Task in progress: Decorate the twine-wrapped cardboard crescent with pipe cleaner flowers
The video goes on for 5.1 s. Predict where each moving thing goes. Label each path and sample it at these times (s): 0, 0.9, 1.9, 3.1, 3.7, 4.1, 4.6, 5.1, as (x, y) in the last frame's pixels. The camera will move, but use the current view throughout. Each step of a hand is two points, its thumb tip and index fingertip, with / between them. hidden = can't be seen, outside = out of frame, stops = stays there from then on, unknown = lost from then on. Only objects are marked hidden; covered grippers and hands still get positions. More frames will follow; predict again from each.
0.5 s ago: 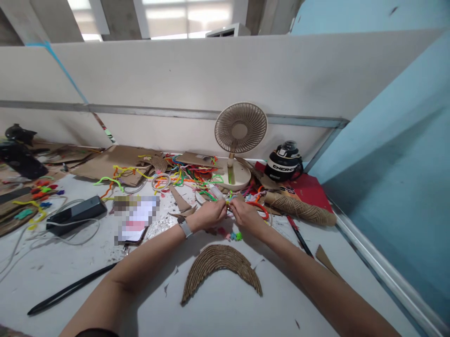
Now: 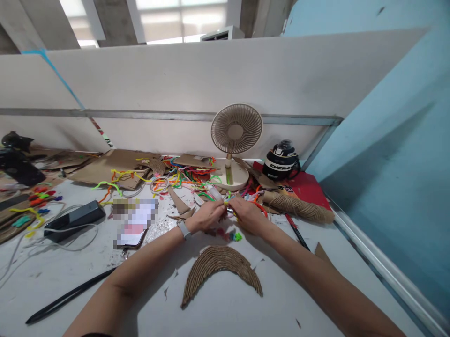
right hand: (232, 208)/(229, 211) (230, 210)/(228, 212) (232, 208)/(228, 207) (232, 206)/(231, 205) (233, 207)/(232, 207) (236, 203)/(238, 208) (234, 205)/(235, 210) (233, 204)/(234, 209)

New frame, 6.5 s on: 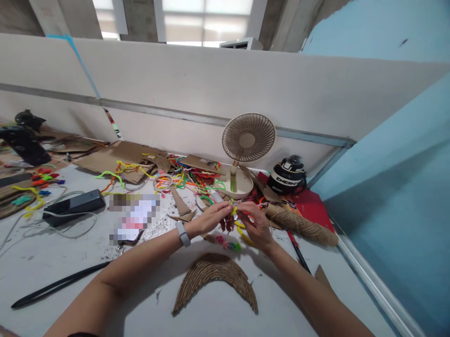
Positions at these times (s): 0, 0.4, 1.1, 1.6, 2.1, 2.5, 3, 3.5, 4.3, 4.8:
left hand: (235, 206)/(232, 217) (234, 207)/(228, 217) (231, 205)/(227, 215) (232, 208)/(228, 216) (231, 205)/(224, 214) (232, 207)/(224, 215) (230, 205)/(224, 215) (225, 200)/(222, 213) (228, 210)/(223, 220) (230, 214)/(228, 215)
right hand: (240, 213)/(235, 211) (237, 214)/(233, 211) (235, 211)/(233, 213) (236, 210)/(235, 210) (233, 216)/(229, 209) (230, 220)/(227, 210) (234, 214)/(228, 210) (235, 212)/(232, 212) (231, 217)/(228, 218) (233, 209)/(234, 208)

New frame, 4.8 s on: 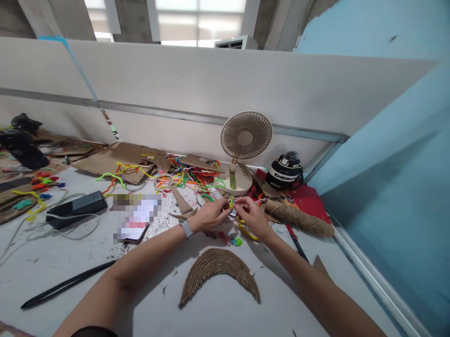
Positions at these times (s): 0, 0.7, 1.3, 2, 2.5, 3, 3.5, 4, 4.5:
yellow pipe cleaner: (231, 203) (220, 189) (215, 183) (208, 176) (212, 179) (226, 195) (230, 198) (228, 200) (216, 176)
scissors with red and yellow handles: (242, 220) (242, 220) (236, 220) (254, 225) (250, 213) (234, 189) (247, 192) (244, 195) (239, 189)
left hand: (231, 210)/(229, 211) (220, 194)/(220, 199) (217, 188)/(216, 194) (210, 182)/(209, 187) (212, 186)/(211, 193) (226, 201)/(225, 206) (229, 204)/(227, 209) (227, 206)/(225, 212) (210, 185)/(212, 193)
right hand: (234, 205)/(235, 205) (267, 215)/(269, 216) (254, 229)/(250, 222) (259, 228)/(271, 229) (247, 218)/(254, 215) (228, 194)/(235, 193) (233, 196)/(236, 194) (230, 200)/(233, 198) (230, 197)/(236, 194)

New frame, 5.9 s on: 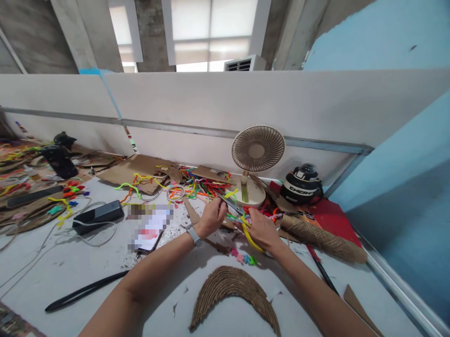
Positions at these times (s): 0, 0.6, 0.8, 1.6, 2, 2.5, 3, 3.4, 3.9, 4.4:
yellow pipe cleaner: (229, 195) (232, 190) (227, 191) (235, 205) (244, 212) (244, 215) (245, 216) (243, 216) (241, 216) (238, 215)
scissors with red and yellow handles: (243, 216) (244, 216) (244, 217) (258, 218) (267, 217) stops
left hand: (224, 204)/(224, 209) (225, 204)/(225, 211) (225, 204)/(224, 211) (236, 207)/(236, 210) (244, 218)/(240, 220) (246, 220)/(242, 222) (244, 219)/(241, 222) (244, 217)/(240, 224) (245, 221)/(240, 229) (244, 221)/(238, 228)
right hand: (238, 220)/(246, 215) (238, 220)/(248, 219) (238, 220)/(248, 220) (261, 227)/(267, 222) (249, 209)/(251, 222) (244, 214)/(248, 224) (249, 215)/(251, 224) (246, 217)/(248, 224) (244, 221)/(244, 227) (241, 222)/(241, 223)

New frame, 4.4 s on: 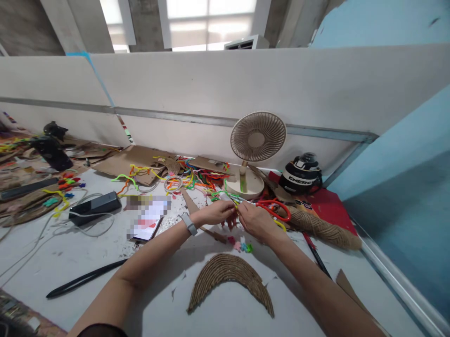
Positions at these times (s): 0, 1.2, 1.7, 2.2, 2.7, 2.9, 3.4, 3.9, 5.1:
left hand: (241, 211)/(235, 218) (239, 206)/(235, 211) (231, 215)/(227, 221) (235, 212)/(231, 219) (239, 211)/(234, 219) (239, 211)/(234, 218) (239, 205)/(232, 213) (240, 209)/(229, 215) (237, 203)/(230, 213)

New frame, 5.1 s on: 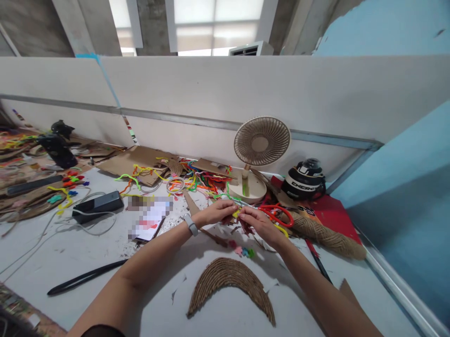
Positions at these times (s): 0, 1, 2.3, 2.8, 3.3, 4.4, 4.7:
yellow pipe cleaner: (236, 213) (240, 211) (240, 211) (239, 214) (243, 231) (244, 238) (245, 238)
left hand: (240, 207)/(232, 216) (242, 211)/(235, 220) (243, 212)/(236, 221) (242, 207)/(235, 221) (239, 201)/(232, 215) (234, 250)/(235, 240) (233, 253)/(234, 242)
right hand: (239, 213)/(242, 222) (237, 210)/(237, 217) (240, 210)/(242, 221) (240, 208)/(241, 218) (243, 228)/(251, 237) (250, 250)/(249, 244) (254, 257)/(251, 250)

